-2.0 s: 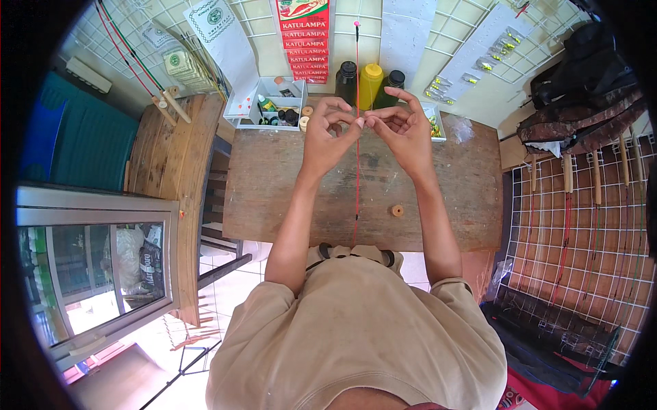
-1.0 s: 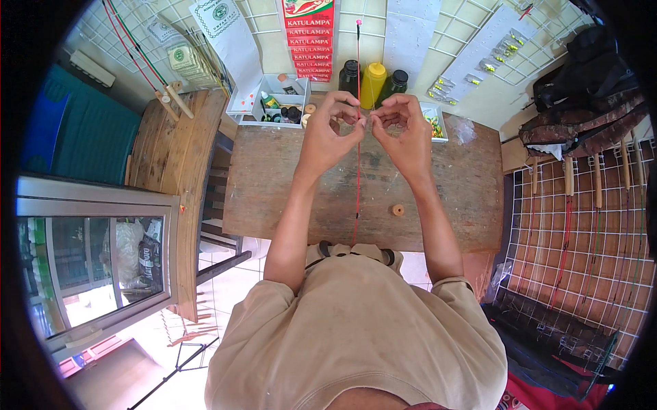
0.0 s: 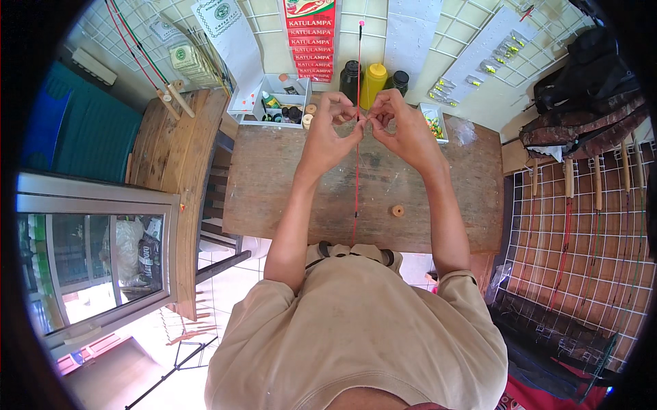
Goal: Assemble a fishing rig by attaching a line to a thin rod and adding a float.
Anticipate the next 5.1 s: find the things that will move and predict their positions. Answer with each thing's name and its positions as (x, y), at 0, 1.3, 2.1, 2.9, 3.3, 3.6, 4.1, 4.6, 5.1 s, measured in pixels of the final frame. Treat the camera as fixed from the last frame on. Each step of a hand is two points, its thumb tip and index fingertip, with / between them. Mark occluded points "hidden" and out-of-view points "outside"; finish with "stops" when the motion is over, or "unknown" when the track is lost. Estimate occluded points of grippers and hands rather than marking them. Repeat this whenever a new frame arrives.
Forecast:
right hand: (372, 126)/(379, 104) (375, 130)/(389, 111) (377, 120)/(398, 102) (374, 119)/(372, 116) (380, 118)/(378, 116) (386, 113)/(384, 110) (368, 125)/(368, 115) (374, 125)/(377, 120) (378, 124)/(380, 116)

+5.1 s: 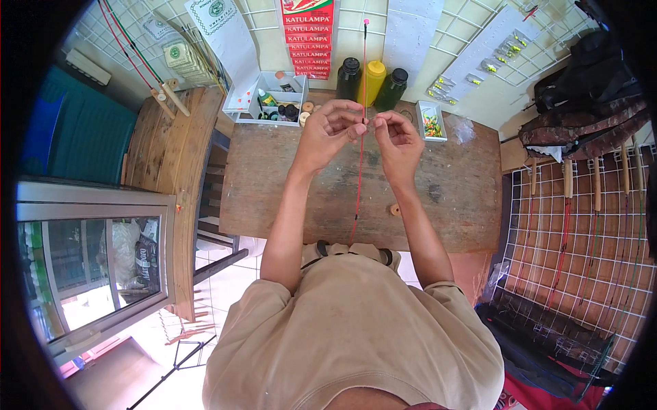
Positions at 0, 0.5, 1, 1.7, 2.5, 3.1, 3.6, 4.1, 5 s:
left hand: (364, 129)/(358, 107) (359, 129)/(354, 107) (359, 131)/(351, 104) (359, 132)/(350, 104) (361, 133)/(351, 105) (360, 133)/(350, 110) (360, 134)/(352, 112) (359, 134)/(351, 112) (357, 132)/(356, 124)
right hand: (376, 124)/(378, 115) (375, 125)/(377, 114) (373, 125)/(372, 115) (373, 123)/(369, 115) (371, 124)/(367, 118) (373, 125)/(366, 120) (375, 124)/(366, 121) (374, 124)/(366, 123) (368, 123)/(364, 115)

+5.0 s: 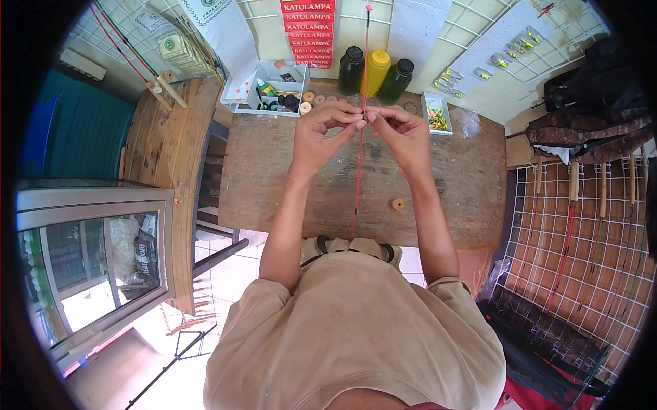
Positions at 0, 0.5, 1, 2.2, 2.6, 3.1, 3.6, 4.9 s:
left hand: (359, 126)/(358, 118) (357, 123)/(358, 115) (357, 124)/(358, 109) (358, 109)/(358, 103) (360, 109)/(351, 92) (358, 105)/(358, 95) (360, 118)/(363, 107) (357, 121)/(360, 114)

